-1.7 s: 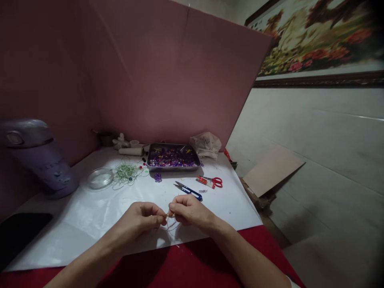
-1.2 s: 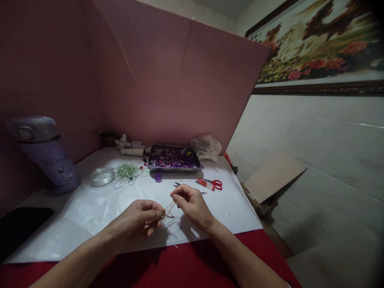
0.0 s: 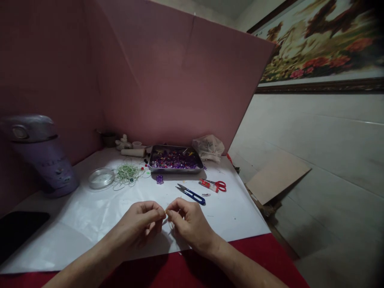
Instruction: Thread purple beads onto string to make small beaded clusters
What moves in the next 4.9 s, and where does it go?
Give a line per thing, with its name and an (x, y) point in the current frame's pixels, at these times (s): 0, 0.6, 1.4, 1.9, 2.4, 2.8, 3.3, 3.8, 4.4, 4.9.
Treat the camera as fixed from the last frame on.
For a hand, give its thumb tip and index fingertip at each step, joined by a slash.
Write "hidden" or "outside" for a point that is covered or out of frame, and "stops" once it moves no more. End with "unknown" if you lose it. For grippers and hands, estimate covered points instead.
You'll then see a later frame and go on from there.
left hand: (168, 210)/(163, 220) (162, 202)/(157, 211) (167, 208)/(166, 216) (171, 206)/(173, 221) (169, 207)/(168, 218) (172, 211)/(168, 219) (171, 210)/(166, 220) stops
right hand: (169, 211)/(166, 215) (168, 217)/(168, 225) (171, 209)/(170, 213) (176, 213)/(174, 214) (176, 215)/(174, 217) (177, 213)/(173, 218) (177, 213)/(173, 218) (176, 214)/(171, 217) (174, 223)/(174, 225) (175, 215)/(174, 221)

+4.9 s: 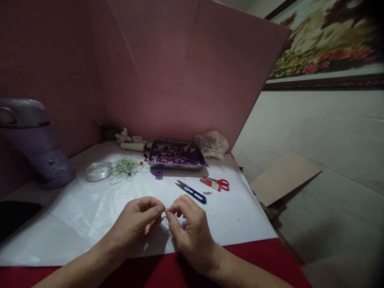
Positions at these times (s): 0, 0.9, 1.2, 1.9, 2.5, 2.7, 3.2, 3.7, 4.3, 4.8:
thin orange beading string: (166, 215) (164, 218) (168, 219) (168, 220) (167, 225) (168, 221) (167, 219) (166, 221) (163, 219) (169, 222)
left hand: (166, 205)/(162, 216) (168, 203)/(164, 212) (170, 210)/(168, 215) (168, 212)/(168, 215) (169, 211)/(163, 217) (170, 211)/(164, 215) (167, 208)/(161, 212) (166, 206)/(160, 211) (163, 199)/(157, 207) (170, 212)/(164, 219)
right hand: (171, 213)/(170, 219) (166, 210)/(165, 216) (172, 210)/(172, 215) (172, 209)/(174, 213) (171, 210)/(175, 223) (173, 208)/(173, 220) (175, 202)/(174, 216) (169, 207)/(170, 216) (169, 209)/(165, 201) (178, 209)/(169, 212)

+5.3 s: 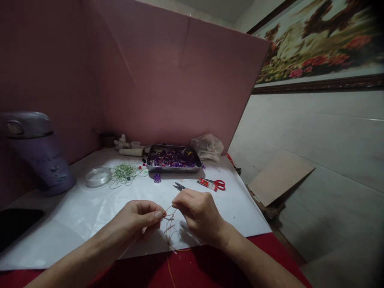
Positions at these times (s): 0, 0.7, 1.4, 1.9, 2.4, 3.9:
thin orange beading string: (169, 220) (166, 216) (162, 215) (165, 217) (165, 217) (159, 213)
left hand: (168, 209)/(164, 218) (164, 203)/(156, 214) (161, 202)/(155, 211) (161, 202)/(153, 213) (160, 200)/(153, 211) (159, 208)/(160, 216)
right hand: (176, 204)/(173, 207) (182, 188)/(180, 195) (163, 217)/(163, 219) (171, 205)/(164, 198) (173, 196)/(169, 194) (163, 206)/(164, 211)

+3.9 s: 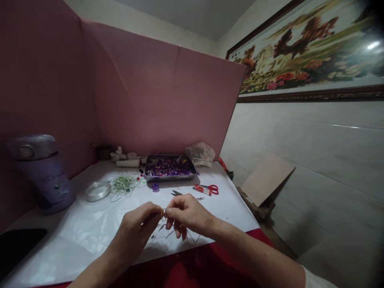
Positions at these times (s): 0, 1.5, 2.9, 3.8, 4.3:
thin orange beading string: (163, 219) (162, 218) (167, 222) (156, 215) (157, 219)
left hand: (163, 214)/(164, 222) (162, 206)/(157, 219) (168, 214)/(163, 227) (157, 203)/(157, 211) (157, 202)/(157, 208)
right hand: (166, 212)/(168, 217) (163, 219)/(164, 221) (173, 207)/(169, 209) (160, 218)/(158, 221) (158, 236)/(158, 245)

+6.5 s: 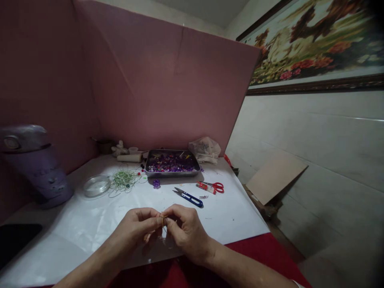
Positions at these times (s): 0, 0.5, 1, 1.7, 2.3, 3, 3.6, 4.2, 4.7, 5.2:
thin orange beading string: (163, 222) (168, 220) (172, 222) (158, 211) (166, 217) (161, 218) (171, 223) (164, 213) (162, 220) (169, 220)
left hand: (167, 216)/(162, 229) (168, 219)/(163, 230) (174, 229)/(168, 240) (160, 207)/(157, 217) (163, 212)/(160, 222) (165, 212)/(160, 223) (170, 221)/(164, 233) (166, 214)/(165, 215) (164, 210)/(161, 220) (169, 216)/(162, 228)
right hand: (167, 218)/(159, 221) (187, 184)/(186, 188) (191, 180)/(191, 183) (157, 224)/(161, 235) (167, 210)/(163, 208) (160, 218)/(166, 223) (174, 198)/(178, 204) (154, 225)/(157, 222) (164, 219)/(164, 216) (174, 221)/(165, 209)

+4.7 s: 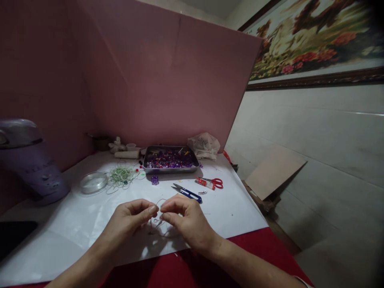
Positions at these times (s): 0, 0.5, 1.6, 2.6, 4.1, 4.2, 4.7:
thin orange beading string: (159, 216) (167, 216) stops
left hand: (162, 206)/(158, 216) (166, 212)/(159, 224) (165, 212)/(159, 219) (164, 213)/(159, 217) (164, 213)/(162, 221) stops
right hand: (161, 215)/(161, 212) (172, 216)/(163, 205) (167, 213)/(160, 214) (170, 215)/(168, 223) (172, 213)/(158, 213) (173, 212)/(159, 212) (175, 212)/(163, 210)

